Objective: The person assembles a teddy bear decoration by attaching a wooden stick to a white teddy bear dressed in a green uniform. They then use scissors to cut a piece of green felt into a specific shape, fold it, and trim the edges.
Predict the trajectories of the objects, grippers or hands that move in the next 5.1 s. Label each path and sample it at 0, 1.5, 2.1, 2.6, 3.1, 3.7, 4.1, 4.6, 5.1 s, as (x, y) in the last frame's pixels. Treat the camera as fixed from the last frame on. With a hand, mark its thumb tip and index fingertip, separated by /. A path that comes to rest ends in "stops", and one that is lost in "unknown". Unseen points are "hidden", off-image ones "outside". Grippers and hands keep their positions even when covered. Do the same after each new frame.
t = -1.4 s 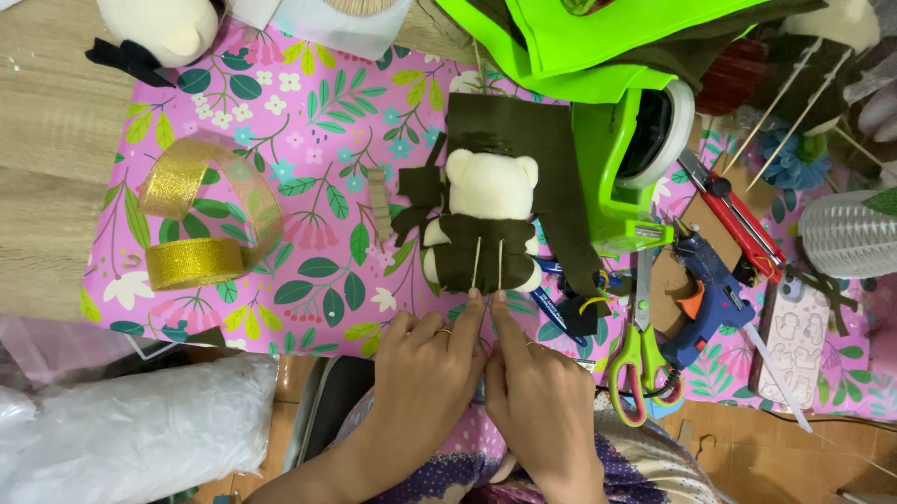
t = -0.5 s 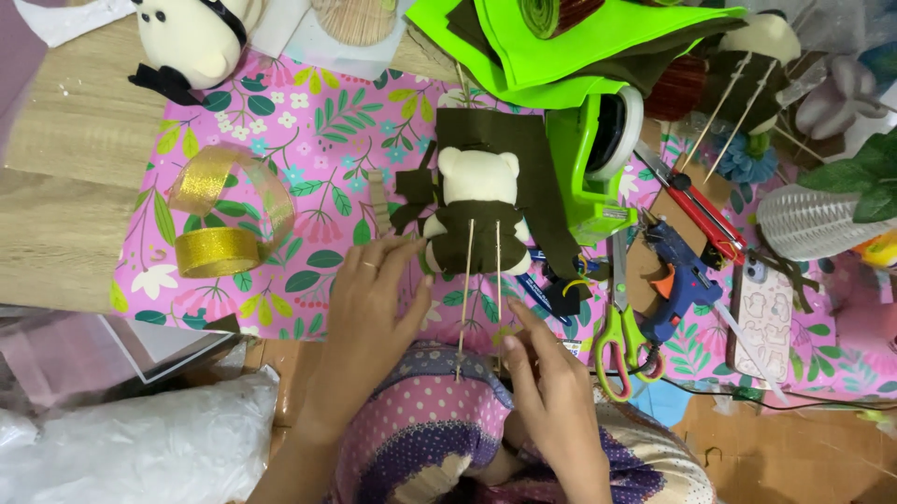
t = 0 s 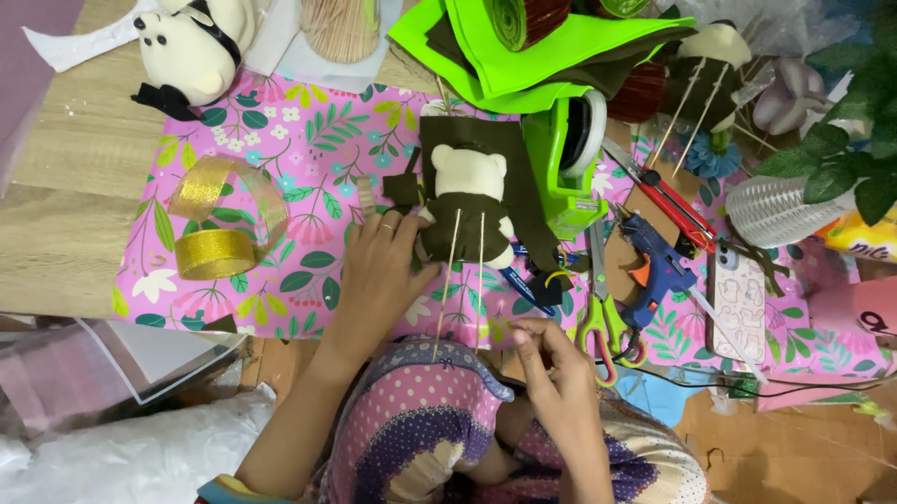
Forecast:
white-muzzled teddy bear in green uniform on sticks: (467, 204) (584, 227) (661, 230) (657, 252) (632, 213) (619, 228) (650, 246) (616, 231) (605, 237)
left hand: (437, 264)/(423, 224) (523, 288)/(533, 283) (566, 366)/(549, 370) (566, 347)/(559, 376) (544, 309)/(556, 327) (546, 304)/(560, 322) (540, 303)/(559, 320) (527, 294)/(542, 314) (535, 303)/(558, 265)
right hand: (519, 337)/(511, 328) (573, 321)/(553, 288) (624, 325)/(579, 337) (586, 322)/(565, 344) (574, 301)/(555, 290) (567, 301)/(567, 290) (561, 292)/(581, 275) (566, 289)/(608, 256) (578, 318)/(616, 276)

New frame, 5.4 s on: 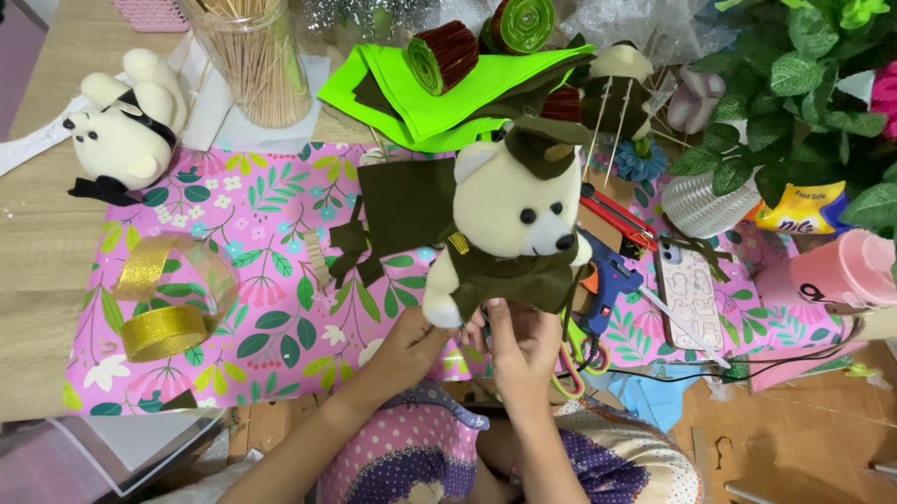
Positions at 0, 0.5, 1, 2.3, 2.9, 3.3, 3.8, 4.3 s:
white-muzzled teddy bear in green uniform on sticks: (513, 235) (487, 221) (502, 223) (398, 222) (376, 214) (372, 216) (356, 225) (364, 221)
left hand: (465, 318)/(481, 336) (464, 314)/(485, 311) (423, 293)/(420, 265) (405, 246)/(401, 232) (384, 217)/(401, 220) (370, 228)/(394, 225) (380, 280)/(359, 259) (396, 256)/(357, 226)
right hand: (492, 294)/(490, 306) (491, 282)/(498, 269) (498, 271)/(507, 250) (485, 261)/(466, 264) (426, 290)/(432, 273) (442, 301)/(430, 310) (496, 299)/(492, 304) (575, 151)/(607, 138)

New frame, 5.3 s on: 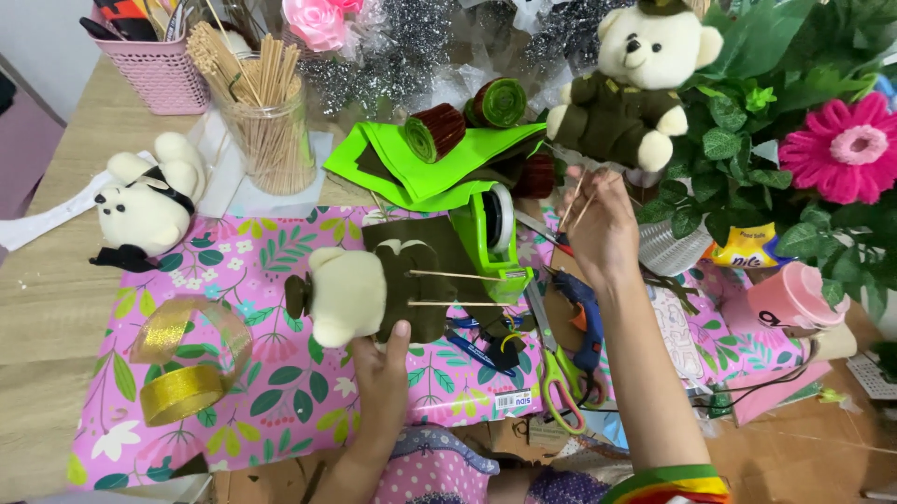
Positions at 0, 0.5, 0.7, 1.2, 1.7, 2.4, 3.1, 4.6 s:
white-muzzled teddy bear in green uniform on sticks: (378, 293) (380, 296) (384, 297) (390, 298) (437, 197) (448, 192) (454, 195) (295, 208)
cream teddy bear in green uniform on sticks: (631, 91) (646, 132) (640, 137) (627, 137) (647, 144) (633, 153) (610, 159) (513, 152)
left hand: (404, 324)/(371, 301) (409, 330)/(364, 301) (411, 330)/(368, 301) (421, 330)/(378, 302) (463, 240)/(381, 194) (460, 235)/(414, 228) (443, 246)/(443, 225) (263, 258)/(214, 259)
right hand: (595, 180)/(598, 187) (600, 201)/(597, 205) (593, 203)/(591, 211) (588, 209)/(583, 211) (593, 226)/(586, 222) (565, 226)/(557, 224) (551, 232)/(546, 229) (506, 236)/(497, 230)

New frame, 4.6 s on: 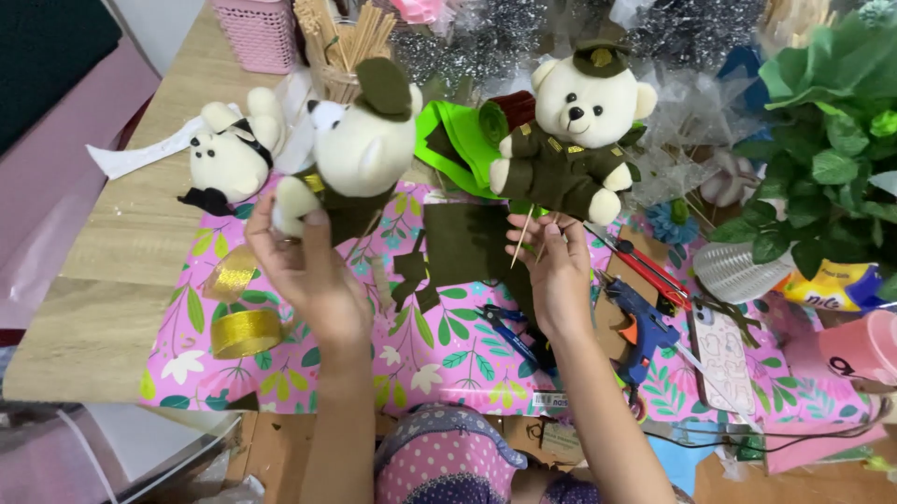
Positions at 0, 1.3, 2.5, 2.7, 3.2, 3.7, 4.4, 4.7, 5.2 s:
white-muzzled teddy bear in green uniform on sticks: (350, 165) (55, 245) (94, 230) (101, 230) (106, 225) (112, 220) (131, 215) (148, 209) (252, 185)
cream teddy bear in green uniform on sticks: (575, 140) (348, 73) (296, 78) (294, 76) (308, 91) (291, 87) (302, 87) stops
left hand: (314, 208)/(269, 203) (81, 310)/(66, 293) (113, 289)/(78, 266) (117, 288)/(82, 271) (123, 284)/(94, 268) (126, 283)/(93, 266) (135, 280)/(96, 254) (167, 273)/(136, 262) (287, 238)/(244, 247)
right hand: (552, 227)/(544, 220) (390, 151)/(389, 159) (371, 156)/(364, 153) (371, 156)/(362, 157) (377, 161)/(368, 154) (370, 165)/(358, 175) (379, 168)/(370, 169) (372, 172)/(364, 169) (376, 179)/(374, 167)

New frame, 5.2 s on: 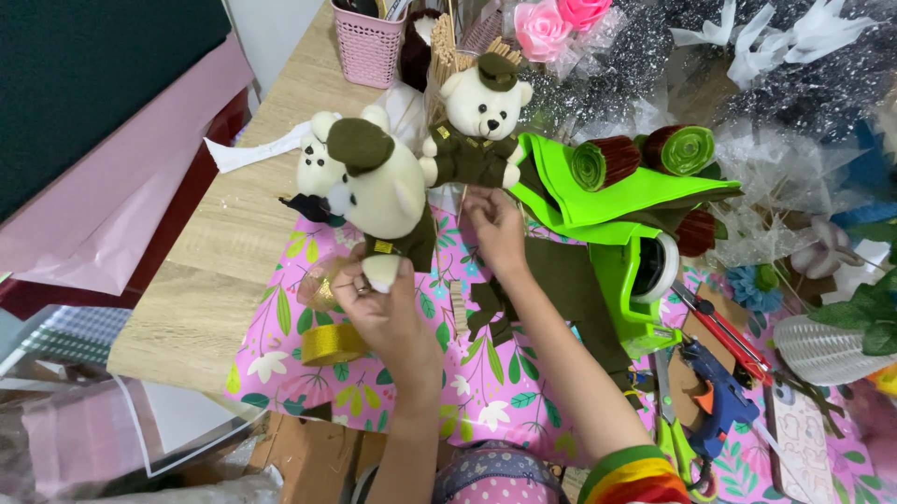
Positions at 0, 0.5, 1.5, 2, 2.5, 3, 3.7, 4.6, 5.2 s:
white-muzzled teddy bear in green uniform on sticks: (385, 207) (429, 201) (413, 164) (472, 180) (452, 169) (429, 170) (537, 132) (529, 111) (522, 109)
cream teddy bear in green uniform on sticks: (478, 130) (452, 124) (452, 124) (452, 124) (452, 124) (452, 124) (426, 125) (444, 120) (436, 118)
left hand: (410, 264)/(367, 268) (456, 256)/(422, 272) (430, 259)/(390, 234) (442, 244)/(422, 215) (445, 249)/(425, 219) (444, 247)/(428, 221) (433, 192)/(430, 179) (420, 183)/(428, 181) (416, 185)/(420, 178)
right hand: (470, 204)/(469, 191) (470, 267)/(461, 253) (443, 228)/(431, 242) (454, 216)/(438, 229) (445, 224)/(435, 229) (456, 233)/(445, 231) (510, 207)/(494, 222) (504, 188)/(493, 187) (503, 201)/(503, 185)

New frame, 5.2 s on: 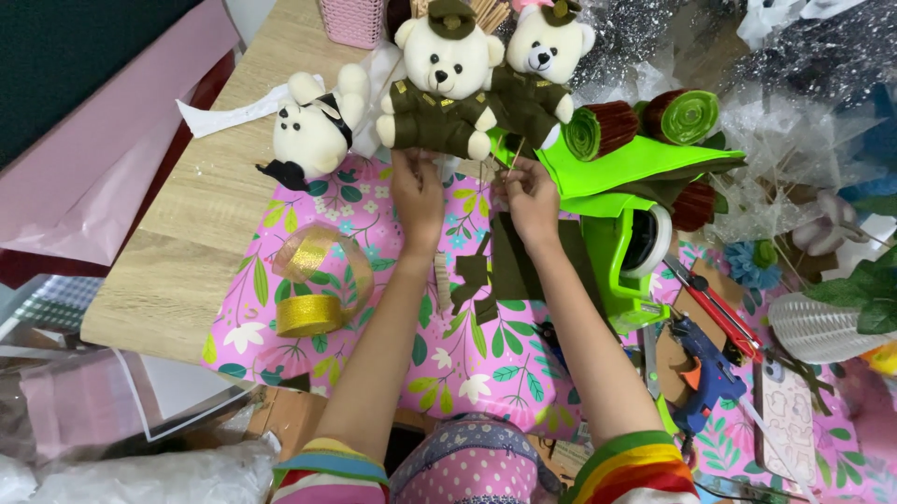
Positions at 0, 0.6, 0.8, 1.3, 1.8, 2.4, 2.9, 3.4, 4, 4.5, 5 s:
white-muzzled teddy bear in green uniform on sticks: (534, 78) (533, 78) (535, 99) stops
dark green felt piece: (547, 260) (547, 260) (547, 260) (547, 260) (544, 275) (553, 267) (600, 235) (774, 275) (687, 396) (601, 373) (640, 377)
left hand: (419, 161)/(423, 154) (419, 162)/(414, 144) (417, 167)/(398, 133) (387, 192)/(310, 170) (513, 252)/(501, 230) (531, 221)/(528, 202) (529, 176)/(539, 157) (635, 282)/(622, 250) (656, 384)/(663, 366) (547, 359)/(576, 336) (589, 340)/(602, 354)
right hand: (510, 179)/(510, 162) (517, 184)/(517, 161) (533, 192)/(528, 168) (663, 275)/(657, 254) (762, 412)/(704, 449) (670, 473)/(671, 435) (672, 450)/(684, 434) (765, 471)/(720, 409) (766, 422)/(766, 406) (681, 433)/(712, 426) (665, 470)/(680, 445)

